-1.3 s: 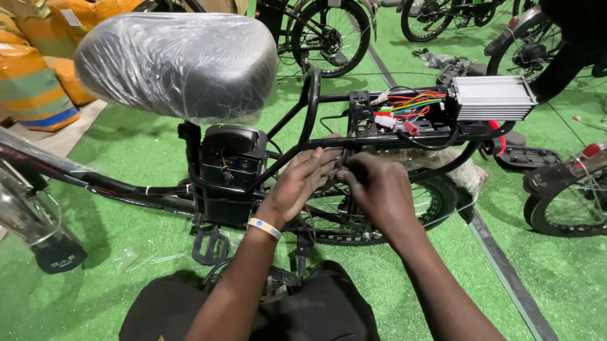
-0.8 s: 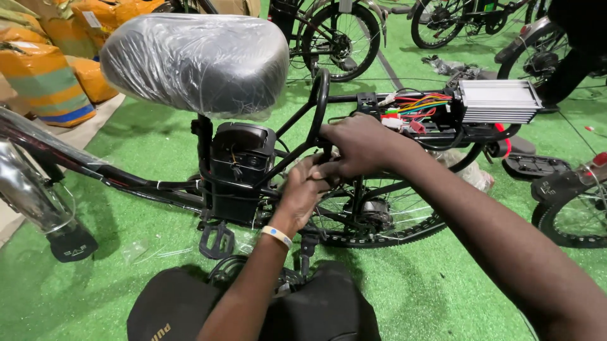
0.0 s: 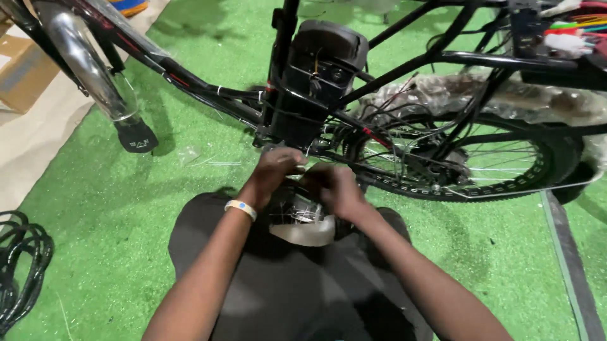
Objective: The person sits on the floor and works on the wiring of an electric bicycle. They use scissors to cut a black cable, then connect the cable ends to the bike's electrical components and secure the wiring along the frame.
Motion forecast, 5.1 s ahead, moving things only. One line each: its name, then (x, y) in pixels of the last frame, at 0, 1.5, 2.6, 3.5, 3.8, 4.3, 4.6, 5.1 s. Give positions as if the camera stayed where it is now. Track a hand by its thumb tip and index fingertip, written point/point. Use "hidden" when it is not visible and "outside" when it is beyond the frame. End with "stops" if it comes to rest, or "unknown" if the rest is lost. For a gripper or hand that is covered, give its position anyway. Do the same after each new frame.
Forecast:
red-handled scissors: hidden hidden hidden hidden hidden (364, 247) (370, 253) (309, 200)
left hand: (302, 158)/(304, 156) (264, 187)/(259, 184) (283, 181)/(279, 180) (218, 228)/(223, 216) (241, 229)/(238, 219) (346, 225)/(344, 220) (347, 229)/(348, 227) (309, 193)/(310, 185)
right hand: (311, 188)/(304, 179) (272, 192)/(274, 191) (292, 200)/(296, 192) (272, 234)/(267, 221) (275, 217)/(276, 205) (350, 256)/(362, 255) (361, 254)/(380, 268) (303, 203)/(319, 198)

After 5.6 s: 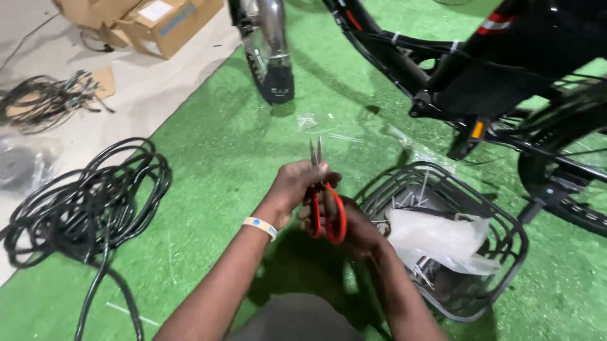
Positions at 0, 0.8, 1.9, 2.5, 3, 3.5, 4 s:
red-handled scissors: (322, 194) (216, 247) (238, 246) (254, 224) (351, 143) (296, 178) (452, 129)
long coil of black spiral cable wrap: (95, 207) (95, 207) (87, 206) (35, 220) (42, 227) (65, 226) (128, 188)
left hand: (332, 169)/(325, 183) (164, 264)/(129, 268) (138, 220)/(124, 202) (228, 226)/(224, 221) (217, 231)/(220, 239) (234, 235)/(242, 213) (264, 221)/(264, 225)
right hand: (329, 193)/(311, 201) (212, 260)/(214, 266) (243, 249)/(235, 256) (241, 249)/(248, 229) (324, 143)/(327, 141) (288, 180)/(283, 179) (416, 123)/(411, 128)

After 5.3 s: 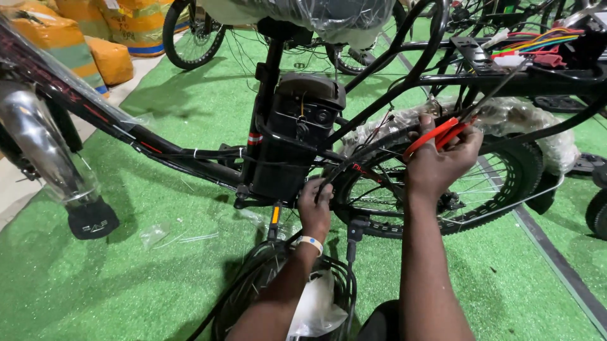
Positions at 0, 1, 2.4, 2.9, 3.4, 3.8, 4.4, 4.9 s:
red-handled scissors: (457, 121) (471, 131) (147, 326) (168, 290) outside outside outside outside
long coil of black spiral cable wrap: (242, 279) (250, 266) outside outside outside outside outside outside
left hand: (327, 186)/(325, 183) (333, 199)/(329, 197) outside outside outside outside outside outside
right hand: (430, 114)/(454, 121) (434, 107)/(452, 119) (124, 338)/outside (131, 322)/(141, 313) outside outside outside outside

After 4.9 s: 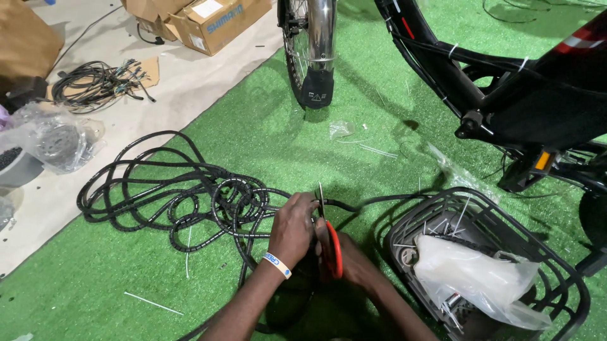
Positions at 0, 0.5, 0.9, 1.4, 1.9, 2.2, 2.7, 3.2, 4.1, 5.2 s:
red-handled scissors: (326, 230) (325, 236) (336, 229) (352, 242) (350, 186) stops
long coil of black spiral cable wrap: (185, 196) (188, 196) (339, 185) stops
short piece of black spiral cable wrap: hidden (364, 199) (364, 199) (361, 194) (359, 123) (563, 95) outside outside outside outside
left hand: (319, 220)/(316, 199) (301, 213)/(315, 202) (281, 198)/(284, 194) (308, 218)/(312, 212) (330, 141)/(326, 134) (491, 125)/(481, 127) outside outside outside outside
right hand: (325, 223)/(321, 257) (316, 236)/(330, 263) (321, 229)/(336, 255) (341, 248)/(352, 247) (359, 192)/(360, 199) (499, 122)/(491, 80) outside outside outside outside

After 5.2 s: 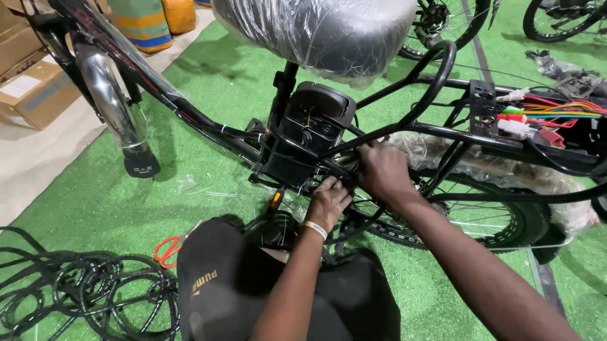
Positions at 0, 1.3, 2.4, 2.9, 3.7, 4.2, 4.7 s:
short piece of black spiral cable wrap: (372, 220) (380, 206) (387, 213) (387, 216) (389, 217) (383, 230) (389, 264)
thin black bike wires with connector: (349, 170) (348, 173) (355, 167) (355, 169) (351, 174) (342, 186) (340, 194)
left hand: (335, 185)/(333, 181) (340, 180)/(340, 174) (346, 186)/(343, 171) (342, 170)/(350, 166) (341, 180)/(340, 177) (332, 205)/(327, 203) (330, 202)/(329, 196)
right hand: (365, 171)/(365, 152) (361, 166)/(373, 163) (367, 160)/(375, 154) (370, 169)/(370, 157) (372, 173)/(378, 168) (372, 177)/(368, 164) (379, 205)/(381, 204)

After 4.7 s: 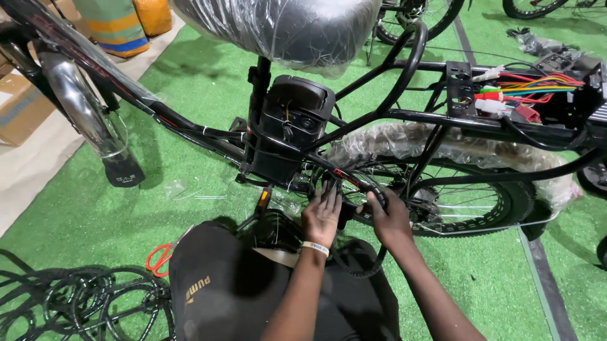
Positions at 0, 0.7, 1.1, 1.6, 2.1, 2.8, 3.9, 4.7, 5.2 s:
short piece of black spiral cable wrap: (381, 254) (381, 258) (372, 264) (361, 281) (345, 244) (370, 230) hidden hidden hidden
thin black bike wires with connector: (328, 188) (318, 204) (321, 206) (322, 222) (321, 227) (346, 198) (483, 96) (502, 103) (507, 104)
left hand: (319, 196)/(318, 190) (305, 211)/(304, 212) (300, 212)/(303, 211) (305, 227)/(298, 223) (298, 225)/(304, 218) (300, 203)/(308, 201) (463, 108)/(462, 95) (438, 145)/(435, 143) (475, 98)/(501, 92)
right hand: (367, 195)/(369, 194) (372, 193)/(382, 188) (362, 191)/(358, 189) (341, 205)/(345, 203) (342, 211)/(342, 207) (393, 172)/(384, 173) (512, 114)/(509, 92) (522, 122)/(528, 101) (521, 121)/(519, 101)

